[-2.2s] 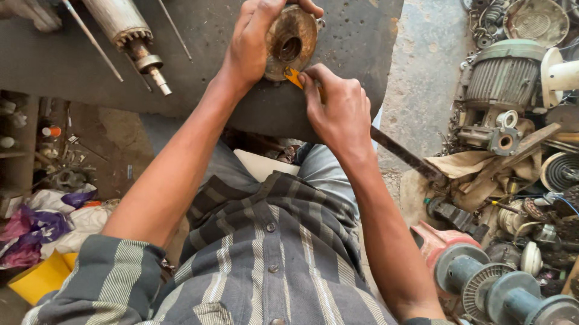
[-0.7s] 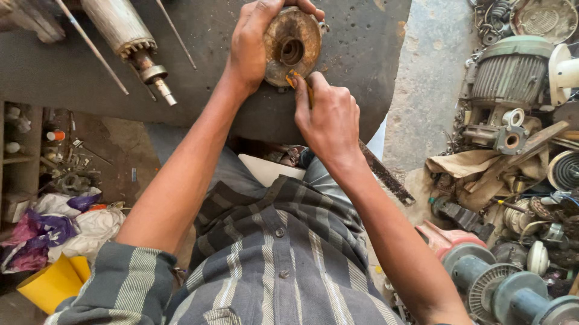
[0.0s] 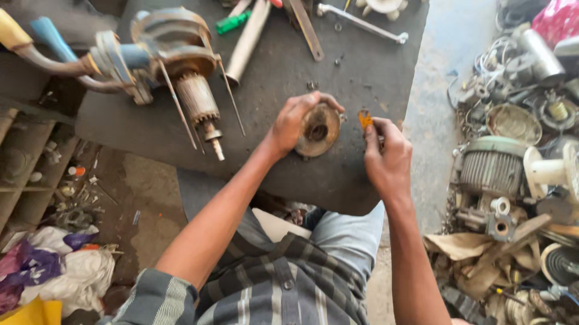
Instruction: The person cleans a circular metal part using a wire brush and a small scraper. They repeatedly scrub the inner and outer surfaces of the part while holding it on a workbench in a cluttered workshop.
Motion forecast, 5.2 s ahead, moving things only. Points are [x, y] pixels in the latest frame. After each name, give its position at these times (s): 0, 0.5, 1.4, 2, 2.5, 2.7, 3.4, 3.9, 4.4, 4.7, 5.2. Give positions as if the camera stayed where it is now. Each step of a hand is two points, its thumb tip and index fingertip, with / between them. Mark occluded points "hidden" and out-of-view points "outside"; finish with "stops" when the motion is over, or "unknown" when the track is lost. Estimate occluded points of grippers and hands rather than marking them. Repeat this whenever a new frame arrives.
round rusty metal end cover: [318, 130] [318, 139] [319, 141] [324, 156] stops
orange and steel hacksaw blade: [369, 158] [366, 129] [365, 142] stops
small yellow screwdriver: hidden outside [343, 107] [336, 195] [328, 182] [325, 187] [321, 191] [327, 188] [328, 186] [318, 190] [330, 188]
left hand: [315, 94]/[337, 109] [323, 117]/[340, 123] [331, 111]/[343, 127] [312, 172]/[307, 129] [321, 181]/[305, 136] stops
right hand: [369, 126]/[369, 119] [369, 71]/[378, 54] unknown

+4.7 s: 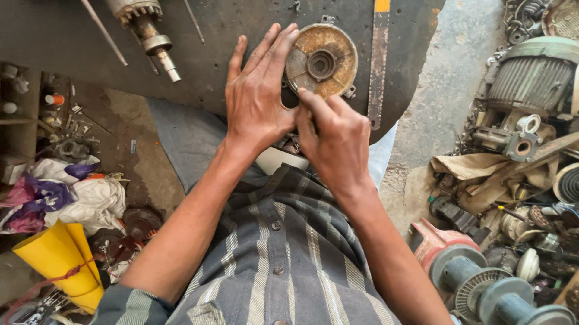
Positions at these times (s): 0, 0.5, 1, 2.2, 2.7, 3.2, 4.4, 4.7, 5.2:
small yellow screwdriver: [310, 110] [326, 106] [317, 110] [323, 110] [325, 117] [315, 100] [320, 105] [321, 108] [326, 114]
left hand: [312, 95]/[293, 29] [313, 96]/[292, 30] [313, 98]/[292, 30] [311, 107]/[299, 26] [308, 104]/[301, 26] [303, 96]/[309, 21] stops

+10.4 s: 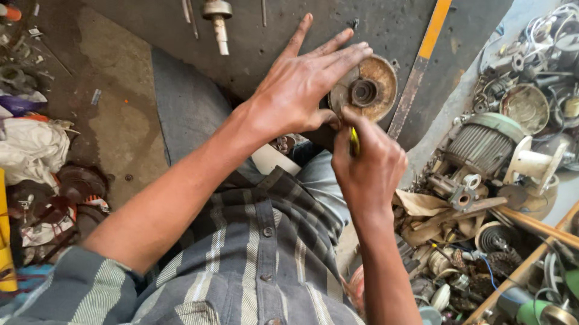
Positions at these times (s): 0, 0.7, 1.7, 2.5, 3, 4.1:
small yellow screwdriver: [354, 135] [355, 125] [362, 129] [361, 131] [368, 129] [359, 136]
left hand: [325, 114]/[365, 46] [326, 116]/[364, 50] [353, 118]/[355, 51] [343, 121]/[355, 53] stops
right hand: [345, 123]/[344, 110] [347, 120]/[348, 106] [351, 118]/[356, 104] [350, 123]/[351, 109] [355, 115]/[356, 102] [352, 122]/[354, 109]

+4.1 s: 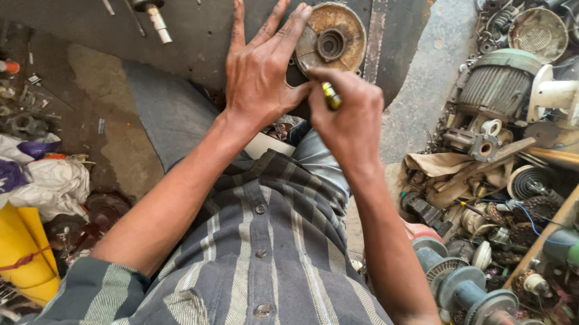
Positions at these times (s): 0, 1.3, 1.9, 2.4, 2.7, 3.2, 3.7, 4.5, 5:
round rusty metal end cover: [330, 42] [331, 43] [330, 44] [332, 43] [331, 44] [334, 44] [359, 4] outside outside
small yellow screwdriver: [328, 91] [327, 98] [329, 99] [345, 97] [346, 102] [372, 133] [396, 131] [403, 148] [407, 151]
left hand: [319, 81]/[303, 3] [320, 86]/[305, 6] [317, 83]/[305, 4] [321, 89]/[305, 6] [324, 88]/[306, 1] [323, 92]/outside outside outside outside
right hand: [317, 79]/[315, 64] [321, 83]/[317, 68] [320, 86]/[315, 73] [334, 85]/[329, 69] [333, 94]/[330, 79] [361, 122]/[366, 103] [386, 119]/[394, 99] [394, 138]/[404, 121] [396, 141]/[406, 125]

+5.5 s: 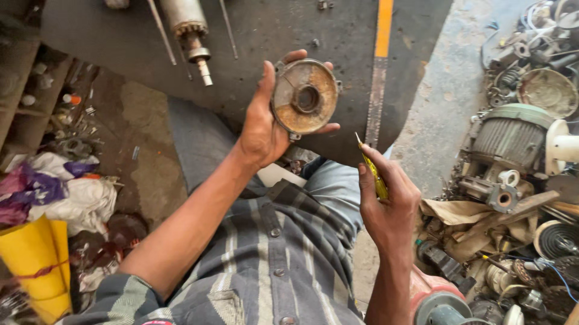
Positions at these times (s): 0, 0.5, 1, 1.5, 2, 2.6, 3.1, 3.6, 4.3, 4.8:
round rusty metal end cover: [305, 97] [301, 102] [306, 105] [306, 109] [309, 107] [314, 108] [318, 109] [319, 110] [328, 122] [318, 119]
small yellow screwdriver: [374, 172] [348, 158] [315, 144] [309, 125] [305, 134] [307, 137] [324, 137] [313, 142] [334, 127] [324, 126]
left hand: [263, 66]/[305, 54] [260, 72]/[299, 62] [265, 71]/[306, 67] [267, 72]/[310, 72] [266, 73]/[307, 75] [267, 73]/[309, 75] [272, 73]/[314, 77] [274, 74]/[318, 80] [287, 76]/[333, 84] [278, 72]/[329, 79]
right hand: [362, 166]/[367, 146] [341, 160]/[347, 145] [317, 151]/[318, 135] [301, 129]/[305, 116] [299, 138]/[305, 125] [303, 138]/[312, 128] [312, 135]/[320, 128] [310, 142]/[316, 129] [327, 128]/[334, 120] [318, 124]/[324, 113]

